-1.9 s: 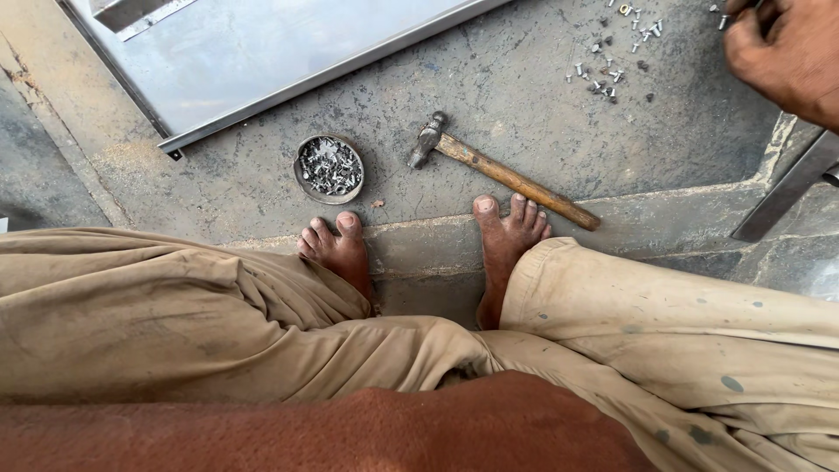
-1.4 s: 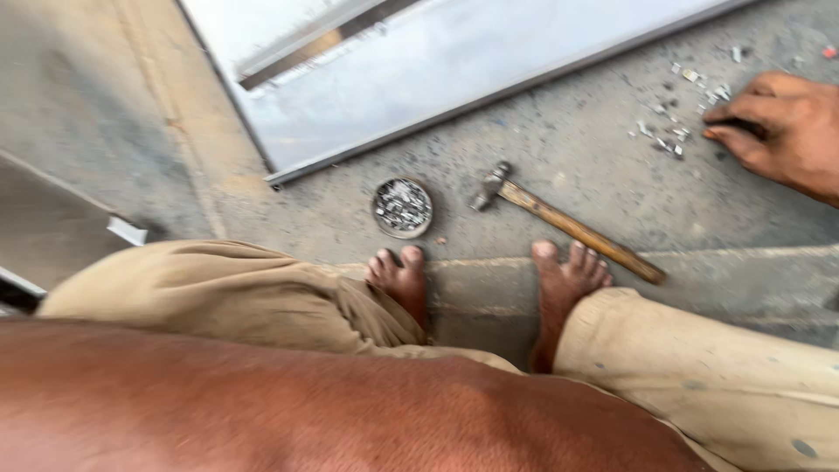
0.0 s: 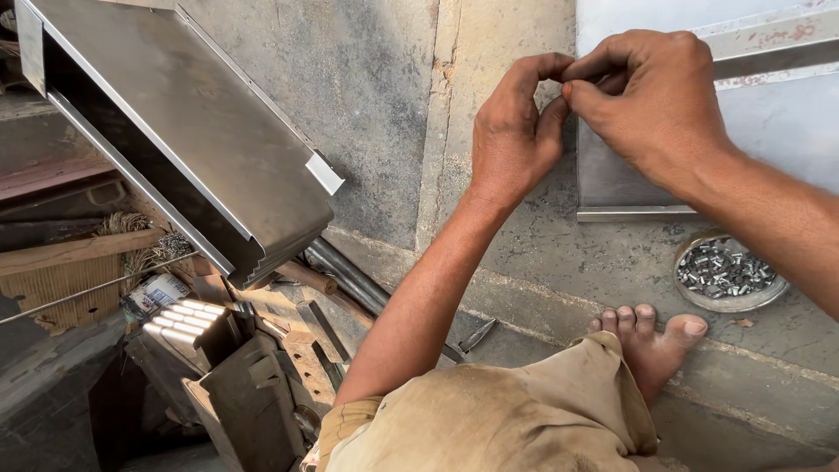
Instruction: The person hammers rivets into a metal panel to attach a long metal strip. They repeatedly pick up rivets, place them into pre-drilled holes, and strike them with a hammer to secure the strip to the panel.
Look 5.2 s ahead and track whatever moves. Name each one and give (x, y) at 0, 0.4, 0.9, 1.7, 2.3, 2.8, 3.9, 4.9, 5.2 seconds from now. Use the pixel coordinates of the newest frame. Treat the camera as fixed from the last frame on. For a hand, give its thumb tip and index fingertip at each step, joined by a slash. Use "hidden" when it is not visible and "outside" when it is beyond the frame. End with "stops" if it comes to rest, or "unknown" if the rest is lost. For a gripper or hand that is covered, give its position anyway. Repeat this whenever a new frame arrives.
ball-peen hammer with wooden handle: outside outside outside outside outside outside outside (676, 70) (677, 60)
rectangular metal panel with long strip: (741, 111) (741, 111) (741, 111) (741, 111) (818, 86) (763, 88) (772, 94) stops
left hand: (563, 97)/(559, 61) (557, 72)/(554, 61) (558, 52)/(569, 45) (571, 50)/(564, 45) outside/(566, 7) outside/(487, 14) outside/(486, 20) (533, 48)/(498, 37) (537, 43)/(500, 31)
right hand: (621, 157)/(596, 149) (577, 78)/(575, 64) (834, 209)/outside outside outside outside outside (731, 138)/(739, 62) (736, 121)/(749, 39)

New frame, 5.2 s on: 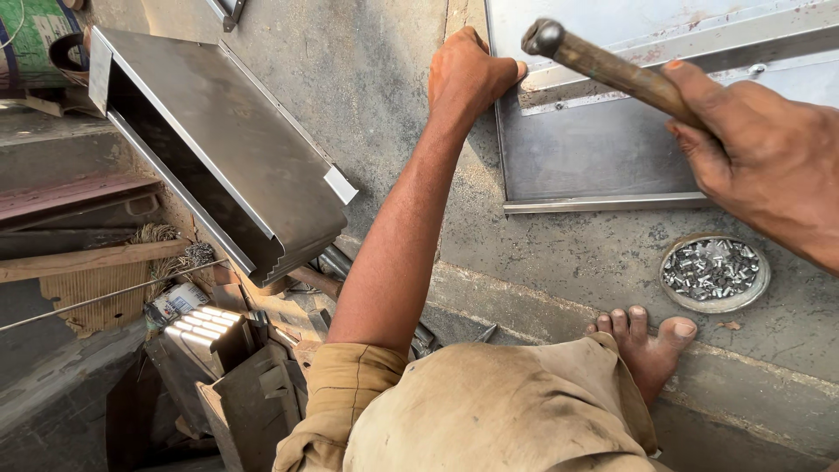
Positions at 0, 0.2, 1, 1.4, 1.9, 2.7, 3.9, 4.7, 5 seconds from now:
ball-peen hammer with wooden handle: (629, 79) (623, 65) (692, 72) (730, 93) (733, 95) (738, 105) (628, 125) (788, 114) (800, 120)
rectangular metal panel with long strip: (682, 98) (682, 98) (682, 98) (682, 98) (682, 98) (682, 98) (682, 98) (740, 116) (764, 123)
small metal nut: hidden hidden hidden (509, 104) (520, 106) (538, 110) hidden hidden hidden
left hand: (517, 69)/(486, 60) (517, 71)/(487, 59) (502, 78)/(480, 65) (494, 70)/(500, 56) (528, 64)/(527, 66) (536, 82)/(534, 76) (513, 79)/(479, 56) unknown
right hand: (672, 125)/(672, 57) (662, 127)/(666, 61) (718, 134)/(734, 77) (743, 162)/(775, 105) (744, 161)/(777, 106) (745, 180)/(790, 124) (659, 192)/(700, 211) (785, 212)/(805, 255) (791, 208)/(817, 256)

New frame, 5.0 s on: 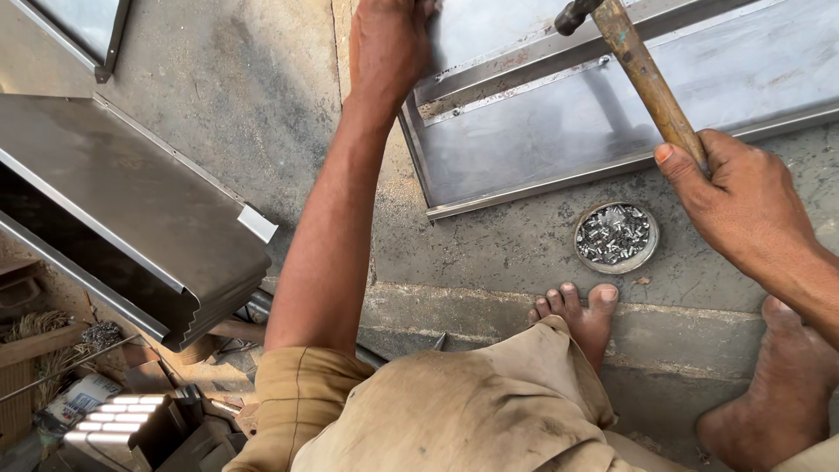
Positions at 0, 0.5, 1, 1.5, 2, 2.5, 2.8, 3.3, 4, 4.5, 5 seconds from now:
ball-peen hammer with wooden handle: (646, 81) (613, 90) (632, 80) (606, 93) (607, 82) (607, 72) (615, 92) (709, 149) (569, 67) (560, 67) (551, 67)
rectangular metal panel with long strip: (616, 72) (553, 141) stops
left hand: (424, 4)/outside (435, 82)/(440, 69) (432, 89)/(439, 71) (421, 87)/(356, 41) (427, 79)/(326, 45) (420, 86)/(353, 30) (420, 62)/(425, 38) (421, 85)/(397, 99) (426, 84)/(401, 103) (428, 91)/(401, 106) (426, 96)/(398, 112)
right hand: (660, 156)/(690, 193) (638, 176)/(664, 204) (629, 189)/(668, 205) (617, 197)/(651, 204) (603, 201)/(626, 194) (627, 155)/(654, 180) (642, 184)/(674, 211) (610, 170)/(642, 175) (580, 152)/(608, 144) (560, 157)/(591, 145) (574, 157)/(611, 152)

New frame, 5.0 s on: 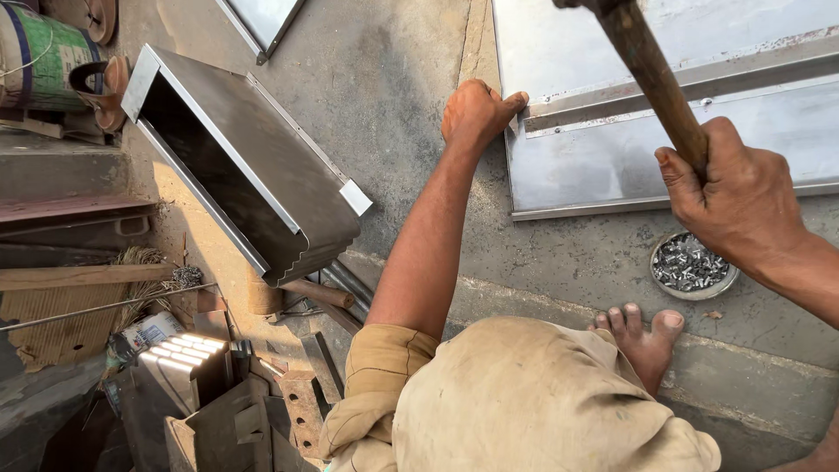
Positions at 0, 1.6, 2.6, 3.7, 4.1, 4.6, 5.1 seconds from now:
ball-peen hammer with wooden handle: (655, 81) outside outside stops
rectangular metal panel with long strip: (682, 92) (682, 92) outside outside outside outside outside
left hand: (527, 101)/(498, 112) (535, 99)/(512, 98) (598, 190)/(574, 169) (707, 186)/(664, 152) (663, 191)/(639, 167) (728, 31)/(664, 5) unknown
right hand: (663, 160)/(699, 163) outside outside outside outside outside (661, 39)/(677, 27)

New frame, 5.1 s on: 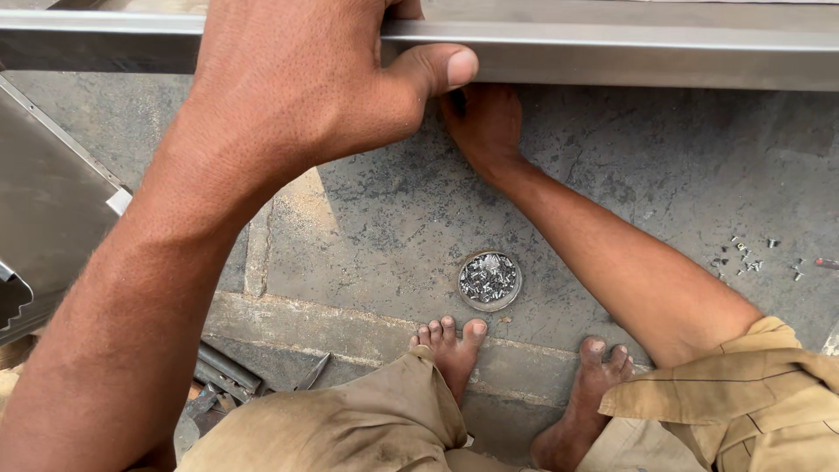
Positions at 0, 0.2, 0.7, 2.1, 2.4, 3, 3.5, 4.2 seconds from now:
ball-peen hammer with wooden handle: (654, 359) (654, 359) (654, 359) (697, 257) (706, 126) (610, 116) (653, 105) (641, 122)
rectangular metal panel with long strip: (540, 50) (535, 58) (547, 75) (574, 86) stops
right hand: (442, 91)/(456, 81) (502, 108)/(519, 95) (598, 151)/(608, 141) (707, 281)/(720, 258) (733, 179)/(750, 137) (659, 154)/(680, 93) (673, 158)/(695, 103) (668, 173)/(682, 146)

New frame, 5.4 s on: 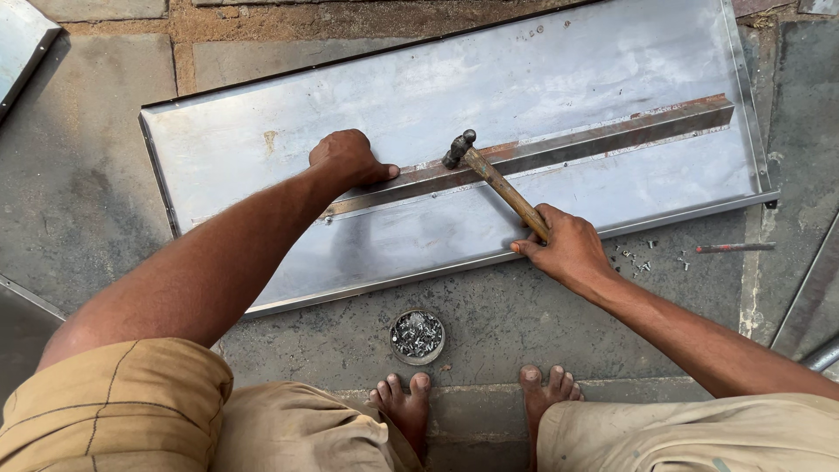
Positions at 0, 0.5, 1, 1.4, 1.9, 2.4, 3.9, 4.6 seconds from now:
ball-peen hammer with wooden handle: (501, 187) (498, 181) (479, 181) (494, 186) (500, 183) (526, 194) (526, 209) (538, 214)
left hand: (398, 172)/(358, 172) (399, 174)/(358, 172) (399, 178)/(358, 162) (409, 153)/(409, 155) (435, 169)/(428, 167) (425, 161)/(420, 160) (419, 169)/(424, 160) (413, 170)/(417, 163)
right hand: (514, 250)/(529, 234) (508, 213)/(528, 212) (501, 214)/(521, 216) (509, 223)/(526, 228) (513, 220)/(525, 230) (535, 238)/(547, 246) (544, 288)/(553, 309) (550, 284)/(556, 307)

